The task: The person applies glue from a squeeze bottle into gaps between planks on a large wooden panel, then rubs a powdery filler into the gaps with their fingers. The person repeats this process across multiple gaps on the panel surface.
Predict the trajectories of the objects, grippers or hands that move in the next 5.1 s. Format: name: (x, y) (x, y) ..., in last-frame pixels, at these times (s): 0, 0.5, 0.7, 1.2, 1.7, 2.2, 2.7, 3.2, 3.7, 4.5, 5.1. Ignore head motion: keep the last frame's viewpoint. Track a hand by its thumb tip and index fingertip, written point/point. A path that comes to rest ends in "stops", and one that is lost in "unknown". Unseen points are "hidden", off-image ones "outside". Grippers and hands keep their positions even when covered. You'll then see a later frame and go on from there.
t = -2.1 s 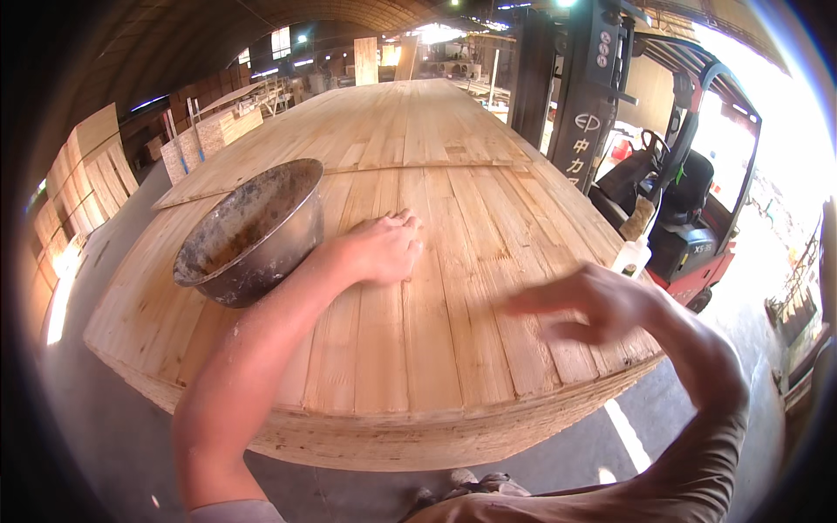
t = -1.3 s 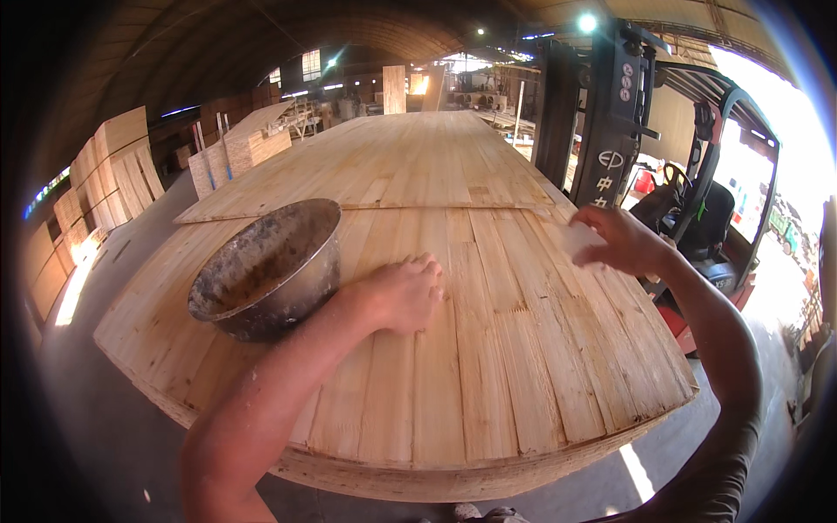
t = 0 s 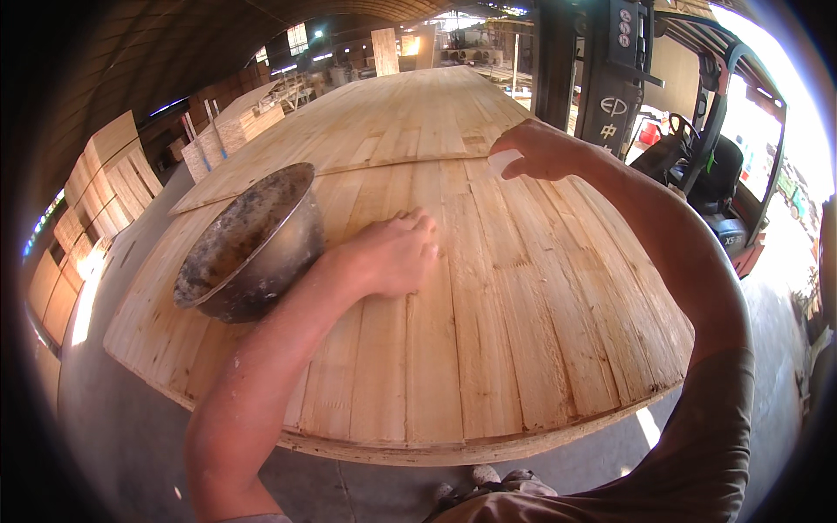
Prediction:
metal bowl of powdery filler: (251, 243) (251, 243) (251, 243) (251, 243) (251, 243) (251, 243) (251, 243) (251, 243) (251, 243) (205, 268) (205, 269)
white glue squeeze bottle: (506, 162) (498, 151) (494, 150) (487, 144) (476, 150) (448, 167) stops
left hand: (428, 247)/(421, 232) (426, 246)/(420, 232) (424, 247)/(420, 233) (425, 246)/(421, 229) (426, 247)/(422, 227) (425, 248)/(421, 225) (426, 245)/(423, 224) (425, 248)/(423, 226) (370, 287)/(348, 249) (236, 351)/(217, 352) (288, 266)/(244, 217)
right hand: (507, 175)/(495, 155) (501, 167)/(490, 143) (499, 165)/(488, 145) (493, 156)/(486, 139) (463, 145)/(466, 134) (440, 177)/(444, 156) (439, 178)/(446, 163) (439, 178)/(443, 160) (445, 175)/(452, 151) stops

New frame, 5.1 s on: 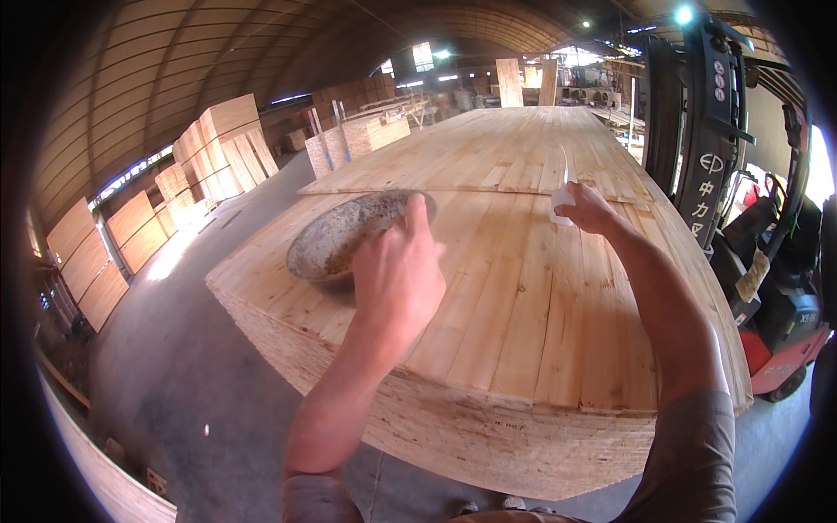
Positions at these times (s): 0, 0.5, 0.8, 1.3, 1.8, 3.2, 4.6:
metal bowl of powdery filler: (351, 237) (352, 243) (351, 235) (337, 228) (331, 233) stops
white glue squeeze bottle: (564, 205) (564, 205) (564, 205) (565, 203) (562, 204) (582, 180) (677, 241)
left hand: (434, 245)/(409, 202) (304, 227)/(308, 240) (285, 258)/(288, 249) (274, 263)/(273, 254) (280, 255)/(286, 255) (533, 234)/(530, 202) (559, 227)/(549, 207)
right hand: (558, 212)/(564, 194) (556, 211)/(566, 194) (557, 210)/(565, 190) (557, 210)/(565, 194) (554, 209)/(559, 196) (572, 185)/(579, 184) (667, 258)/(681, 225)

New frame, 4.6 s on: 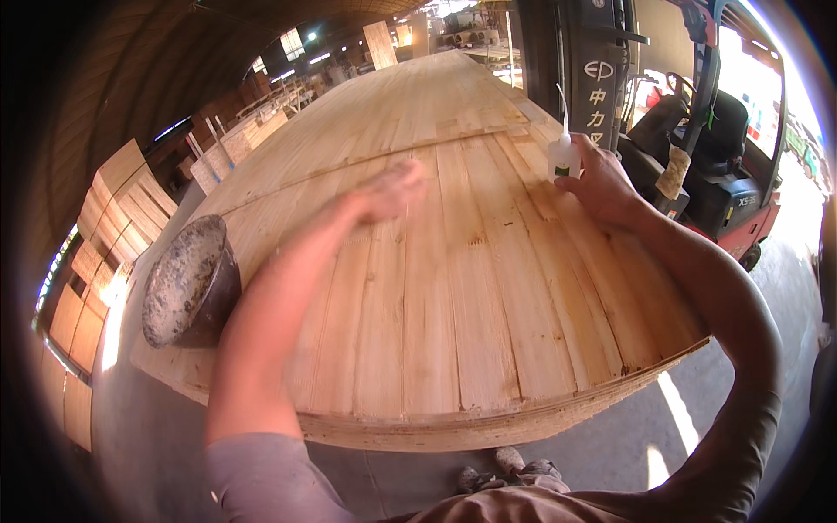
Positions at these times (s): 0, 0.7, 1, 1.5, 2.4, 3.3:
left hand: (421, 183)/(409, 163) (479, 260)/(466, 220) (414, 423)/(405, 371) (427, 400)/(408, 379) (409, 408)/(390, 392) (410, 410)/(392, 399)
right hand: (559, 181)/(568, 141) (556, 180)/(572, 136) (594, 15)/outside (211, 289)/(214, 287) (380, 277)/(381, 295) (388, 280)/(383, 244)

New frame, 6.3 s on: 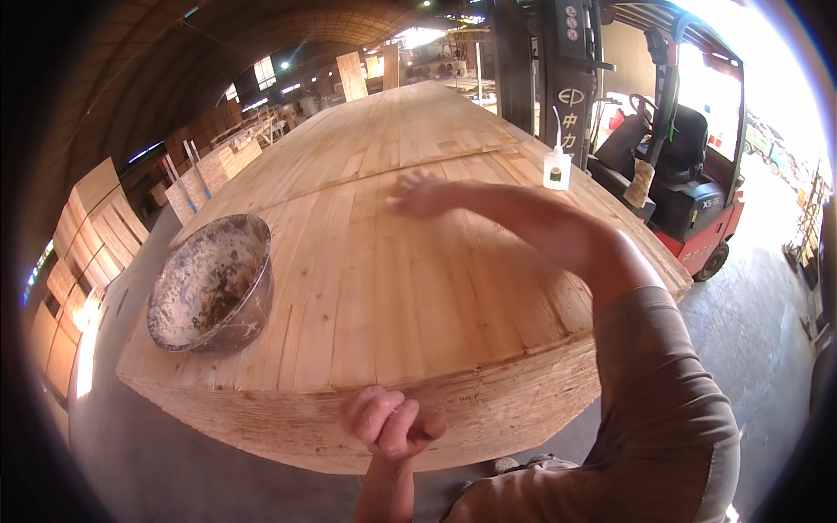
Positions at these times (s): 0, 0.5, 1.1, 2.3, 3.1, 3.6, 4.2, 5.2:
white glue squeeze bottle: (557, 170) (557, 170) (557, 171) (559, 233) (575, 267) (570, 264) (556, 239) (530, 209)
left hand: (445, 419)/(407, 408) (353, 317)/(349, 277) (405, 304)/(408, 272) (387, 297)/(401, 267) (399, 297)/(407, 269) stops
right hand: (382, 223)/(379, 200) (490, 467)/(422, 385) (565, 181)/(587, 151) (581, 244)/(562, 232) (579, 292)/(566, 256) (570, 288)/(559, 255) (557, 258)/(542, 228) (532, 225)/(522, 202)

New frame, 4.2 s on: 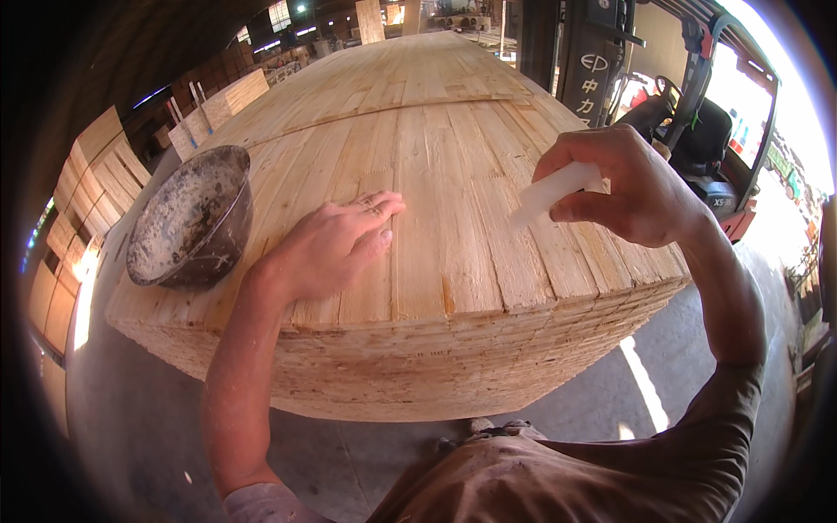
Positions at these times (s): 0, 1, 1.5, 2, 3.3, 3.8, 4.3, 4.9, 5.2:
white glue squeeze bottle: (556, 191) (531, 156) (520, 138) (509, 124) (476, 97) (471, 90) (467, 86) (616, 31) (732, 184)
right hand: (554, 212)/(542, 176) (530, 172)/(523, 148) (523, 153)/(517, 131) (506, 132)/(505, 114) (473, 105)/(479, 95) (467, 96)/(472, 88) (466, 90)/(470, 83) (629, 19)/(606, 21) (743, 184)/(730, 166)

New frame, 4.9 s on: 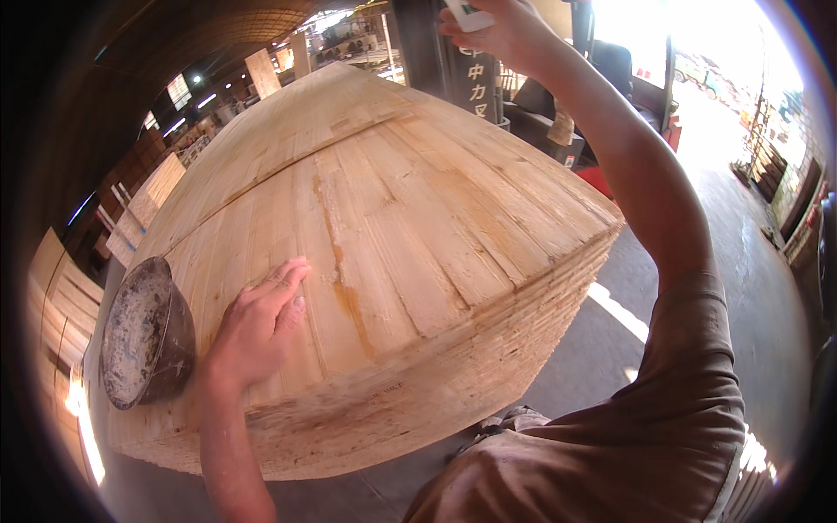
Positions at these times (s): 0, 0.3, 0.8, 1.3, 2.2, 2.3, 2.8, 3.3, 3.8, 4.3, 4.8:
metal bowl of powdery filler: (146, 333) (146, 333) (146, 333) (176, 312) (431, 482) (438, 478) (336, 468) (199, 316) (188, 322) stops
white glue squeeze bottle: (468, 13) (634, 115) (682, 273) (605, 175) (590, 182) (590, 182) (590, 182) (590, 182) (590, 182) (505, 115) (522, 275)
left hand: (295, 301)/(303, 270) (293, 301)/(299, 273) (191, 288)/(159, 266) (226, 367)/(216, 361) outside outside outside (205, 348)/(174, 327) (516, 175)/(452, 122) (502, 117)/(481, 110) (469, 235)/(421, 212)
right hand: outside/(453, 8) (643, 111)/(626, 98) (683, 275)/(680, 258) (623, 186)/(611, 157) (464, 503)/(453, 496) (471, 501)/(464, 494) (486, 261)/(465, 259) (532, 307)/(516, 259) (508, 319)/(503, 248) (434, 231)/(436, 193) (434, 221)/(425, 193)

